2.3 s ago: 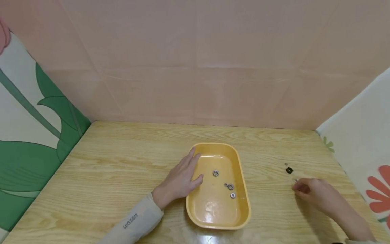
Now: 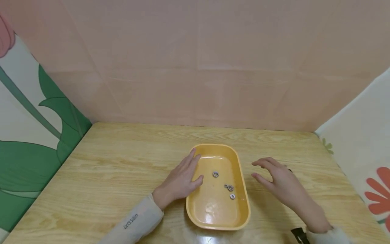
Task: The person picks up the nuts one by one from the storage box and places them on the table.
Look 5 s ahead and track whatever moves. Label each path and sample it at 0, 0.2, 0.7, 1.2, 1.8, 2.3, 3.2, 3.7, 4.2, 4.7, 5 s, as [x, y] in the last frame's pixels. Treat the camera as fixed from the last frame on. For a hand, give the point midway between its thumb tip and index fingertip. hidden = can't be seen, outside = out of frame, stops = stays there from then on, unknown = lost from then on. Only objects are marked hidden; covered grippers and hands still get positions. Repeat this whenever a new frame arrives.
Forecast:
right hand: [260, 169] [256, 170] [246, 171] [235, 170] [232, 170] [233, 168] [236, 169] stops

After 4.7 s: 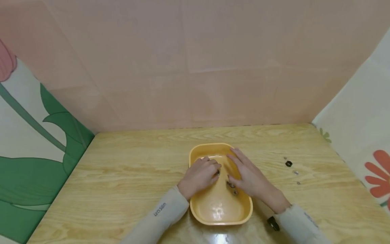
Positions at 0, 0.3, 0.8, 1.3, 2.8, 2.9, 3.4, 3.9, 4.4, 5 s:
large silver hex nut: [218, 172] [219, 173] [219, 173] [218, 175] [193, 159] [187, 159] [175, 164] [170, 167] [165, 169] [159, 168]
left hand: [226, 173] [226, 174] [225, 173] [224, 175] [202, 161] [197, 160] [184, 166] [179, 169] [174, 172] [168, 172]

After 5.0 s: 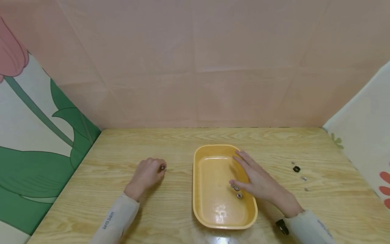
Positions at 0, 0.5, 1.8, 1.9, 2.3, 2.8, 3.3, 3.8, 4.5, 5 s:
left hand: [171, 171] [166, 169] [168, 165] [172, 164] [183, 164] [196, 166] [209, 170] [220, 172] [231, 176] [236, 179]

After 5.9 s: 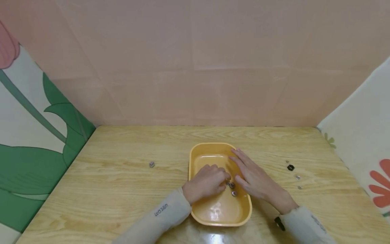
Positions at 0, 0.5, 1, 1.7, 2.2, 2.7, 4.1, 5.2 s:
small silver nut: [227, 183] [227, 184] [227, 183] [225, 181] [224, 178] [218, 174] [176, 160] [161, 167]
left hand: [233, 185] [235, 186] [232, 187] [230, 183] [231, 180] [225, 174] [184, 161] [169, 168]

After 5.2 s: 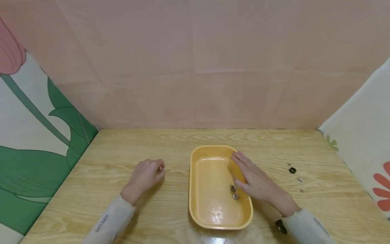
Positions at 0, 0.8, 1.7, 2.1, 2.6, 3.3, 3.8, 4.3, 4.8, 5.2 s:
small silver nut: [161, 169] hidden hidden hidden hidden hidden [156, 174] stops
left hand: [170, 171] [163, 176] [168, 170] [178, 166] [184, 163] [193, 161] [204, 164] [212, 168] [219, 170] [225, 174]

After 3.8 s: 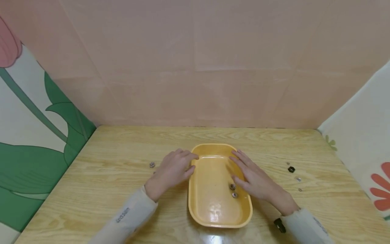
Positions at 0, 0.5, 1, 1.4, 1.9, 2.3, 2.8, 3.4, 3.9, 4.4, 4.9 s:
left hand: [204, 163] [212, 166] [219, 169] [225, 173] [231, 177] [235, 182] [236, 188] stops

